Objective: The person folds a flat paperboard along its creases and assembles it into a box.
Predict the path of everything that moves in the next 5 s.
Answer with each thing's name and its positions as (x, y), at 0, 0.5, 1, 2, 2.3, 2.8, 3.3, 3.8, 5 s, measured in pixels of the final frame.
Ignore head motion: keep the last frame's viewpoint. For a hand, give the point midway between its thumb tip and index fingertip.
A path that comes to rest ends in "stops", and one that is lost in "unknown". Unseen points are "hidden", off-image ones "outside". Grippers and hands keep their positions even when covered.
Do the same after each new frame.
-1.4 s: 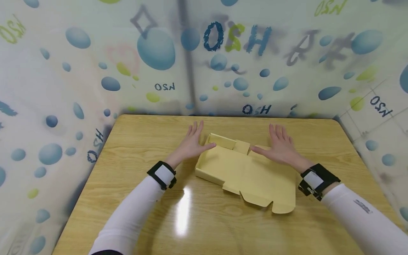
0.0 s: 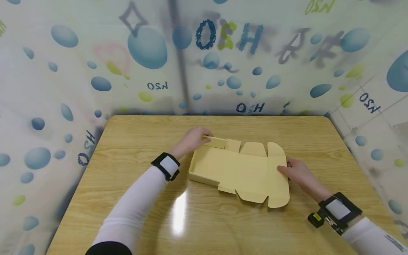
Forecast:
yellow paperboard folding box: (239, 172) (240, 166) (233, 162) (237, 160) (237, 160) (238, 160) (233, 157) (227, 154) (226, 154)
left hand: (217, 139) (213, 143) (209, 160) (206, 131) (210, 130) (218, 138) (210, 151) (203, 158) (206, 154)
right hand: (285, 163) (278, 151) (255, 125) (270, 122) (284, 130) (278, 147) (264, 145) (251, 135) (255, 150)

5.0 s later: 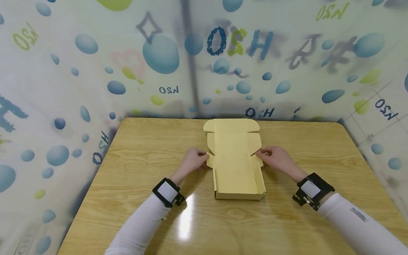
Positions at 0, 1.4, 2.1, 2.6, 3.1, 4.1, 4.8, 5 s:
left hand: (214, 157) (219, 154) (219, 149) (221, 151) (222, 147) (223, 150) stops
right hand: (263, 154) (256, 156) (255, 156) (255, 156) (256, 155) (257, 154) (272, 137) (278, 133)

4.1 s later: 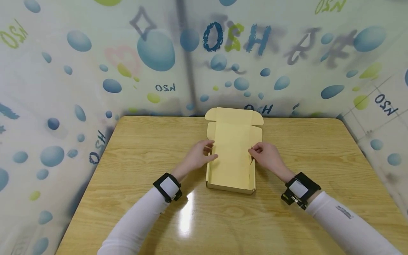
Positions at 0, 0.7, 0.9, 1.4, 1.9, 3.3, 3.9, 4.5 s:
left hand: (221, 149) (221, 148) (221, 148) (221, 148) (221, 148) (217, 156) (219, 153) (220, 153)
right hand: (256, 151) (271, 134) (276, 131) (273, 124) (256, 127) (259, 127) (261, 127) (264, 138)

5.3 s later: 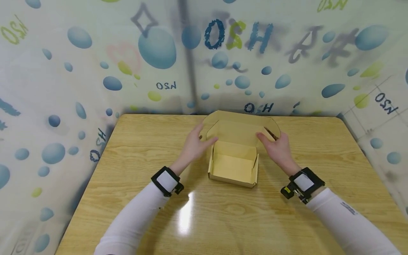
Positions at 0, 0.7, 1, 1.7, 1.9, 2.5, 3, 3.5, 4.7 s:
left hand: (216, 128) (213, 137) (213, 137) (213, 128) (213, 128) (215, 130) (214, 136) (220, 134) (216, 133)
right hand: (263, 133) (266, 124) (272, 127) (259, 152) (253, 162) (256, 165) (257, 163) (257, 163) (260, 150)

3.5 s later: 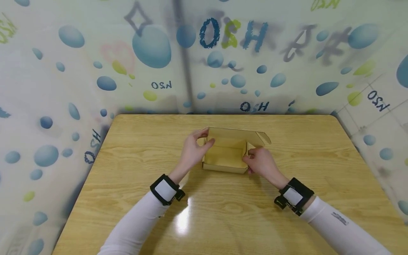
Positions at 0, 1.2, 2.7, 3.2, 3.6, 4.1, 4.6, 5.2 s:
right hand: (253, 162) (256, 148) (258, 143) (252, 140) (250, 140) (250, 141) (250, 147) (251, 149)

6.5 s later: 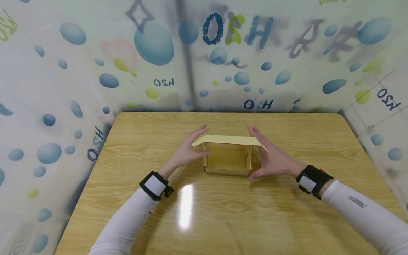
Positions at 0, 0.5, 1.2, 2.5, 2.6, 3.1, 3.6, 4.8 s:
yellow paperboard folding box: (228, 154) (228, 154) (228, 154) (227, 163) (228, 164) (228, 164) (227, 164) (224, 164)
left hand: (215, 140) (213, 150) (215, 150) (208, 155) (212, 158) (212, 158) (209, 160) (207, 159)
right hand: (255, 152) (255, 152) (253, 154) (249, 163) (253, 163) (255, 161) (255, 164) (245, 161)

